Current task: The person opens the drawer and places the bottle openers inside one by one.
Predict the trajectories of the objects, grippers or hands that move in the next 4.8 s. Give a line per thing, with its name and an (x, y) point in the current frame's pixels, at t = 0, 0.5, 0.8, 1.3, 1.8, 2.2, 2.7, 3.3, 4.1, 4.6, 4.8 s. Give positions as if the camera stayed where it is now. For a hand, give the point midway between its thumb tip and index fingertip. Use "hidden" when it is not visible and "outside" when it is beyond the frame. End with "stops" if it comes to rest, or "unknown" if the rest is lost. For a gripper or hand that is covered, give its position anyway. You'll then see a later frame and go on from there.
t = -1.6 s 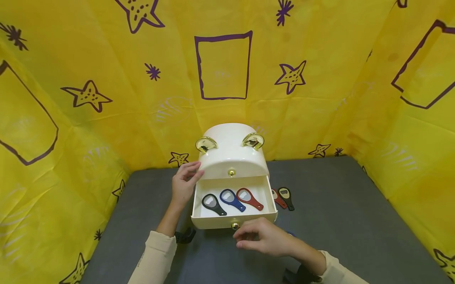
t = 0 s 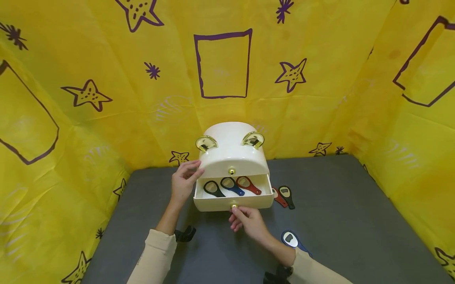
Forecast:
white rectangular drawer with gold knob: (233, 196) (233, 186) stops
white curved drawer with gold knob: hidden (229, 197) (229, 197) (229, 197) (233, 196) (233, 199) (233, 209) stops
right hand: (227, 213) (226, 195) (226, 191) (233, 201) (229, 202) (230, 210) (230, 228) (237, 233) (284, 237) (294, 248) (295, 250)

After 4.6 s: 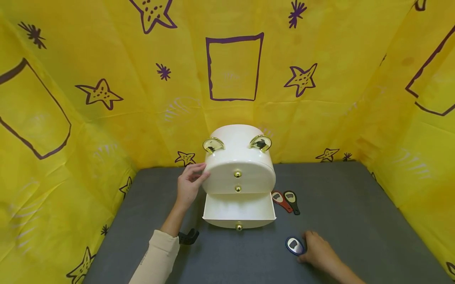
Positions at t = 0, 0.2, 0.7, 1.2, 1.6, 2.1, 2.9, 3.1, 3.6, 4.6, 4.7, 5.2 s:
blue bottle opener: (299, 249) (300, 249) (299, 248) (299, 243) (300, 224) (289, 207) (271, 203) (269, 203) (234, 213) stops
right hand: (299, 253) (300, 256) (303, 256) (301, 250) (301, 231) (291, 213) (273, 208) (273, 209) (269, 206) (293, 203) (295, 205) (296, 208)

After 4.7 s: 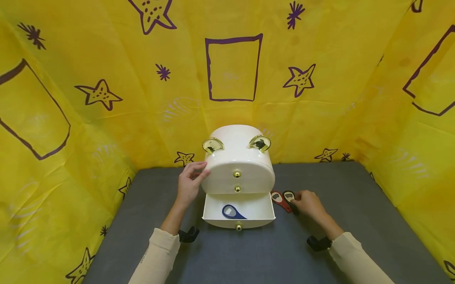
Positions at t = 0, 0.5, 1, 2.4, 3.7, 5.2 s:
black bottle opener: (291, 200) (291, 200) (292, 201) (297, 191) (294, 188) (268, 202)
right hand: (294, 205) (295, 208) (294, 208) (300, 197) (297, 194) (271, 209)

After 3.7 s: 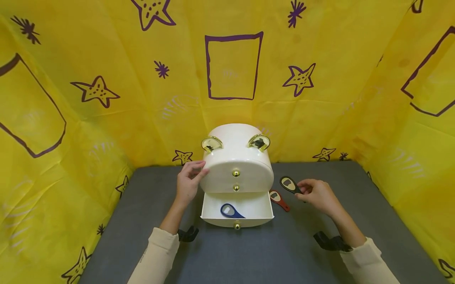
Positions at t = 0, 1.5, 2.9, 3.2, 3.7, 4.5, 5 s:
black bottle opener: (293, 188) (267, 202) (238, 207) stops
right hand: (296, 193) (269, 208) (284, 202) (282, 205) (281, 206) (282, 205) (287, 201)

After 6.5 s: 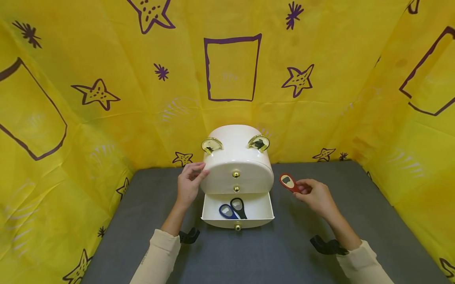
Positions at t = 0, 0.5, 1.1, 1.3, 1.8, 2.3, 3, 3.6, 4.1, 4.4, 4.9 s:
red bottle opener: (291, 185) (286, 190) (272, 200) (270, 202) (268, 203) (252, 211) stops
right hand: (295, 192) (288, 196) (276, 206) (273, 208) (269, 208) (266, 207) (264, 208) (251, 224) (238, 235) (235, 233) (234, 231)

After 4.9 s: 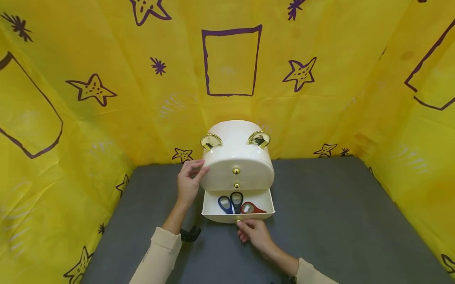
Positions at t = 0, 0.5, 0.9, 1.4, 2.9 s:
white curved drawer with gold knob: (238, 207) (238, 202) (237, 196) stops
right hand: (234, 228) (234, 216) (233, 204) stops

